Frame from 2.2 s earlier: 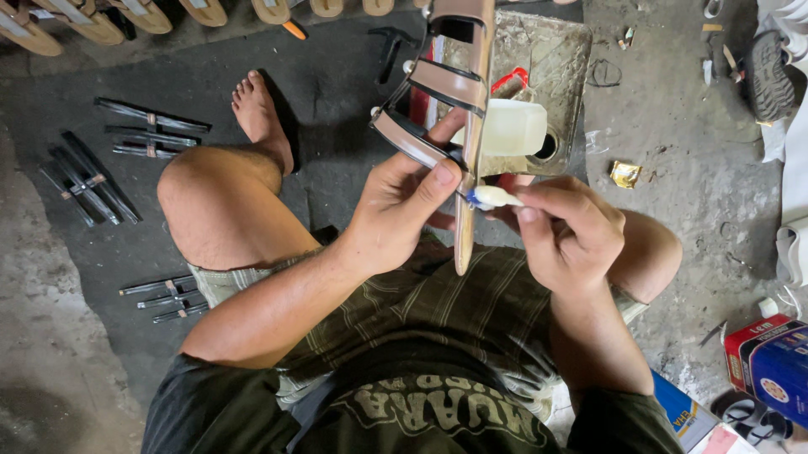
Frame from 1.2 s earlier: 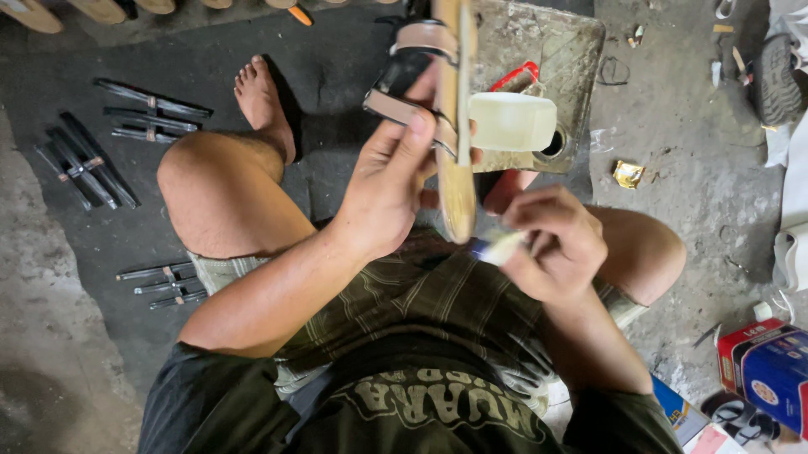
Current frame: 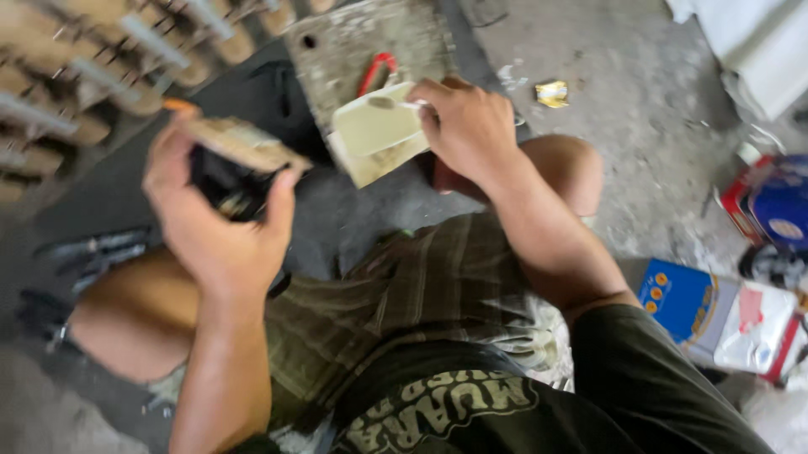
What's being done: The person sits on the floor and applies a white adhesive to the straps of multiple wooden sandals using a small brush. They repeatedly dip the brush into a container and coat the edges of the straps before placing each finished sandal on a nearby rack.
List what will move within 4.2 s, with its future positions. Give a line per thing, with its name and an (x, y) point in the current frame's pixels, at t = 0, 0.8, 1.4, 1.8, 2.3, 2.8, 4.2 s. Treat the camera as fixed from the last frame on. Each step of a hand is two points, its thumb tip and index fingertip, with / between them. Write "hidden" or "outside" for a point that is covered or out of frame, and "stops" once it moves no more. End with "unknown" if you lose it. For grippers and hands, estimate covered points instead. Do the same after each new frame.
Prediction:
blue and white toothbrush: (422, 106) (409, 166) (385, 204) (392, 191) (402, 143) (398, 159) (408, 169)
tan sandal with pink-brown straps: (240, 154) (299, 133) (311, 137) (329, 148) (358, 193) (360, 208) (345, 231)
left hand: (287, 177)/(196, 142) (316, 186)/(296, 196) (323, 188)/(317, 188) (336, 190)/(325, 172) (363, 225)/(332, 159) (362, 233)/(329, 152) (331, 214)/(290, 130)
right hand: (423, 106)/(416, 94) (414, 172)/(406, 158) (389, 208)/(382, 195) (396, 193)/(391, 183) (407, 157)/(403, 137) (405, 168)/(397, 151) (410, 167)/(409, 159)

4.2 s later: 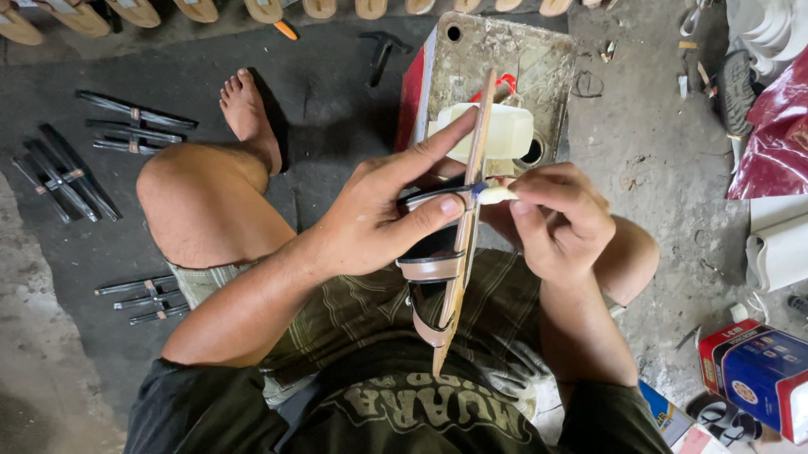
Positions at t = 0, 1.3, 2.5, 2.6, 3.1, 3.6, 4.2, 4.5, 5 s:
blue and white toothbrush: (515, 195) (506, 230) (531, 172) (526, 186) (489, 223) (489, 236) (481, 259) (481, 258) (484, 269)
tan sandal with pink-brown straps: (460, 224) (448, 183) (413, 159) (420, 162) (440, 176) (436, 175) stops
left hand: (456, 205)/(459, 117) (448, 191)/(434, 98) (396, 127)/(392, 58) (402, 133)/(397, 61) (429, 153)/(420, 84) (428, 152)/(415, 81) (423, 141)/(412, 72) stops
right hand: (516, 194)/(523, 188) (507, 221)/(512, 215) (537, 176)/(537, 174) (538, 192)/(534, 184) (490, 229)/(492, 218) (494, 235)/(495, 228) (484, 253)/(489, 246) (483, 253)/(488, 247) (485, 261)/(491, 258)

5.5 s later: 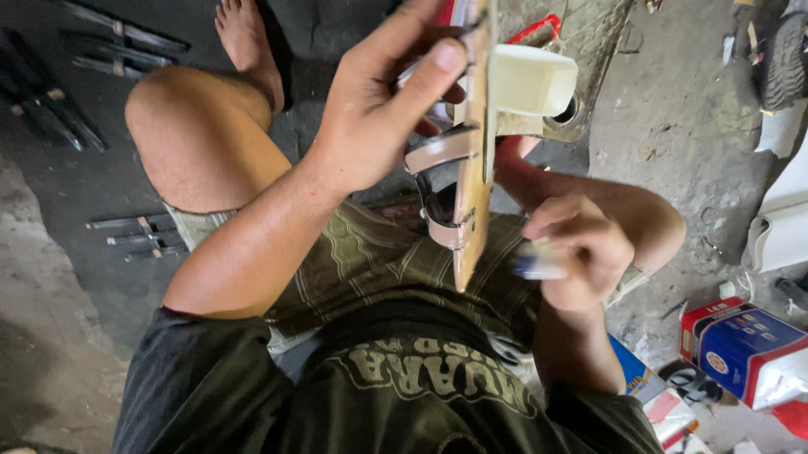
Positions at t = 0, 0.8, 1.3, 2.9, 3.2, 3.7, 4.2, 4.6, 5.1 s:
blue and white toothbrush: (553, 261) (705, 126) outside hidden hidden hidden outside (632, 17) (555, 106)
tan sandal with pink-brown straps: (468, 120) (532, 118) (586, 76) hidden hidden hidden hidden hidden hidden
tan sandal with pink-brown straps: hidden hidden hidden hidden hidden hidden hidden outside (441, 37)
left hand: (443, 58)/outside (482, 200)/(515, 157) (495, 109)/outside (17, 4)/outside (219, 304)/(231, 278) outside unknown
right hand: (552, 234)/(548, 231) (655, 145)/(641, 108) (674, 123)/(750, 49) (485, 74)/(513, 48) (512, 52)/(538, 28) (550, 16)/outside (616, 6)/outside (543, 30)/(586, 22) (530, 129)/(537, 110)

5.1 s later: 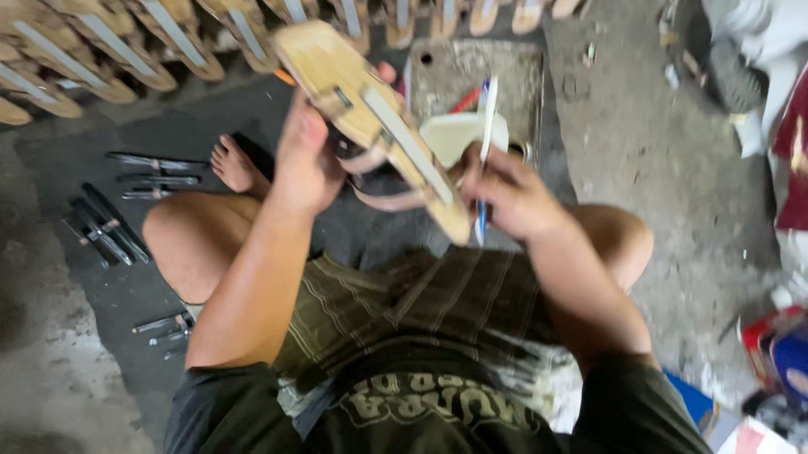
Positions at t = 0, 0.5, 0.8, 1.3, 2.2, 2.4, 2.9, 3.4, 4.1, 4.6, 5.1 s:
blue and white toothbrush: (485, 158) (483, 141) (511, 167) (470, 180) (470, 199) (472, 185) (481, 182) (475, 207) (487, 185) (482, 190) (484, 194)
tan sandal with pink-brown straps: (376, 130) (353, 102) (350, 98) (410, 130) (419, 142) (429, 155) (438, 176) (428, 170) (436, 217) (424, 223) (417, 222)
left hand: (308, 126)/(350, 62) (380, 142)/(309, 68) (378, 139)/(301, 67) (420, 207)/(413, 176) (432, 219)/(416, 167) (434, 224)/(418, 167) (439, 239)/(430, 165) (438, 229)/(415, 133) (435, 234)/(437, 143) (422, 207)/(429, 132) (407, 176)/(414, 116)
right hand: (470, 178)/(472, 163) (494, 148)/(482, 139) (517, 171)/(510, 160) (478, 192)/(476, 175) (476, 199)/(474, 187) (478, 192)/(476, 180) (489, 186)/(486, 175) (476, 204)/(478, 196) (490, 186)/(494, 175) stops

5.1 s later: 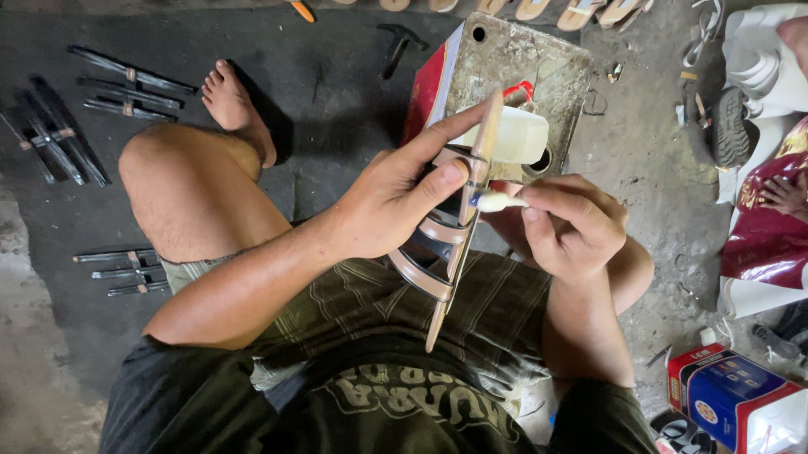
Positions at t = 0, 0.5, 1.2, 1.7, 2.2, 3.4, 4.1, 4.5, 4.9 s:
blue and white toothbrush: (523, 203) (528, 192) (511, 214) (529, 174) (540, 134) (517, 190) (516, 196) (519, 194) (513, 214)
tan sandal with pink-brown straps: (457, 221) (458, 218) (454, 219) (459, 233) (425, 152) (465, 183) (463, 171) (462, 161) (446, 147)
left hand: (462, 170)/(479, 103) (462, 171)/(480, 107) (451, 163)/(472, 106) (445, 167)/(477, 125) (382, 97)/(417, 80) (462, 175)/(449, 79) (456, 170)/(431, 70) (456, 178)/(427, 75) (444, 180)/(388, 70)
right hand: (526, 194)/(533, 188) (529, 188)/(538, 181) (514, 208)/(522, 201) (529, 181)/(535, 170) (544, 148)/(545, 136) (522, 187)/(528, 179) (523, 194)/(527, 186) (522, 192)/(530, 184) (514, 211)/(523, 202)

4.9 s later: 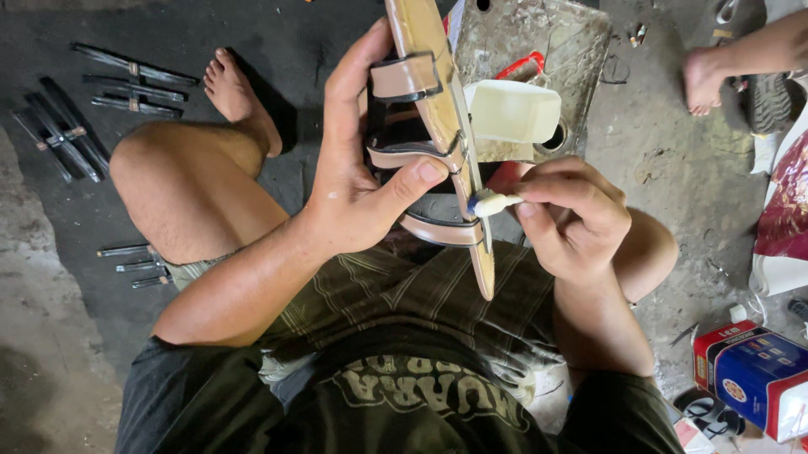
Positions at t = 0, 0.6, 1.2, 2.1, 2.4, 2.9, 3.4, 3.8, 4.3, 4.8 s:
blue and white toothbrush: (519, 199) (519, 217) (520, 217) (545, 235) (565, 230) (571, 107) (552, 118) (547, 162) (507, 172) (498, 192)
tan sandal with pink-brown straps: (439, 132) (426, 123) (423, 113) (401, 82) (460, 107) (450, 102) (419, 75) (454, 81) (477, 93) (467, 98)
left hand: (439, 168)/(371, 50) (420, 151)/(340, 27) (409, 134)/(331, 19) (379, 83)/outside (444, 125)/outside (461, 155)/(428, 66) (435, 120)/(392, 52) (439, 150)/(416, 132) (452, 164)/(445, 158) (456, 155)/(456, 110)
right hand: (520, 196)/(529, 186) (519, 211)/(530, 202) (521, 207)/(531, 198) (516, 229)/(532, 209) (520, 190)/(550, 184) (567, 125)/(571, 115) (524, 117)/(522, 114) (545, 170)/(544, 155) (514, 178)/(513, 163) (502, 193)/(505, 183)

